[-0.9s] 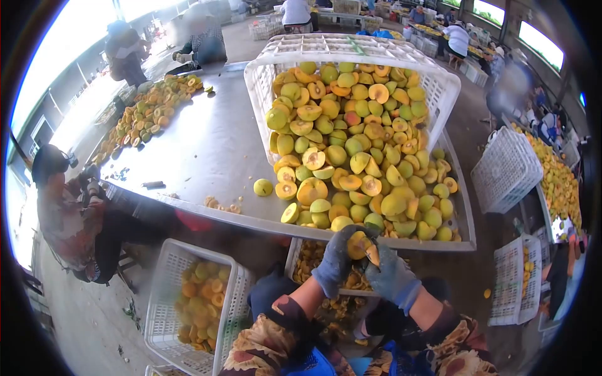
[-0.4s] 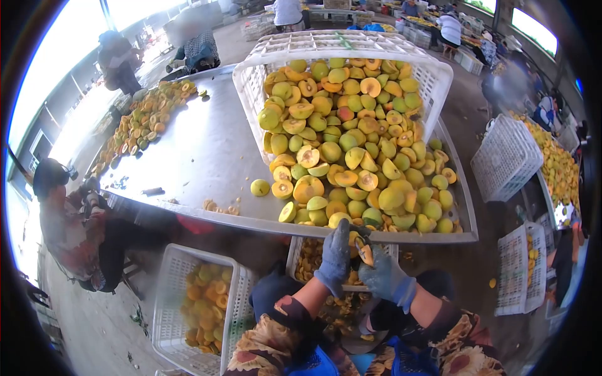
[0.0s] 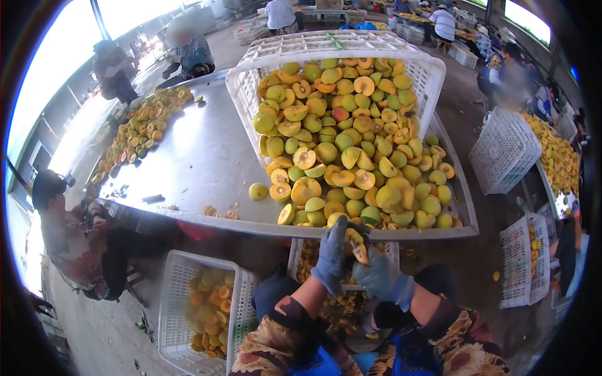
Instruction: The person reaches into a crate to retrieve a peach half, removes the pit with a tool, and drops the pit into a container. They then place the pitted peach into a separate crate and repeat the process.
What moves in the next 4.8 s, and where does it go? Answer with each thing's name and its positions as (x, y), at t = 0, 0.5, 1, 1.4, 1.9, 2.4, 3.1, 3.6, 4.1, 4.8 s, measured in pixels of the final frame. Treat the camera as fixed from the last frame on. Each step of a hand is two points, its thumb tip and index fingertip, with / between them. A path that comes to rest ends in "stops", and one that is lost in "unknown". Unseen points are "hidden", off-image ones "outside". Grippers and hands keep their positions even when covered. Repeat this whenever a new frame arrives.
wooden-handled pitting tool: (361, 253) (357, 255) (356, 256) (353, 257) (357, 265) (366, 245) (373, 279) (374, 285) (398, 217) (396, 223)
yellow-green peach half: (286, 214) (286, 214) (286, 214) (286, 214) (286, 214) (286, 214) (286, 214) hidden hidden (362, 221)
left hand: (342, 218)/(363, 228) (340, 217)/(358, 225) (341, 219)/(356, 229) (341, 218)/(357, 227) (343, 214)/(367, 222) (359, 227)/(362, 212) (230, 242)/(219, 241) (296, 214)/(282, 209) (383, 247)/(379, 214) (373, 238)/(359, 210)
right hand: (354, 269)/(353, 262) (349, 268)/(350, 270) (351, 272)/(350, 275) (347, 271)/(350, 276) (355, 279)/(357, 286) (365, 260)/(368, 247) (374, 294)/(379, 281) (375, 297)/(379, 285) (386, 236)/(379, 226) (381, 228)/(385, 228)

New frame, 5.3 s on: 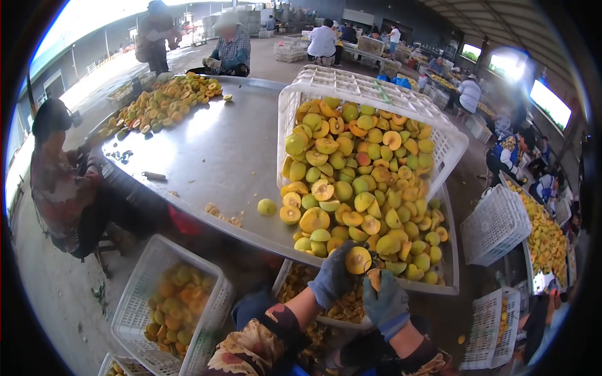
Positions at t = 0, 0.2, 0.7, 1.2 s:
left hand: (365, 271)/(359, 244) (371, 270)/(367, 246) (371, 285)/(364, 247) (363, 279)/(360, 244)

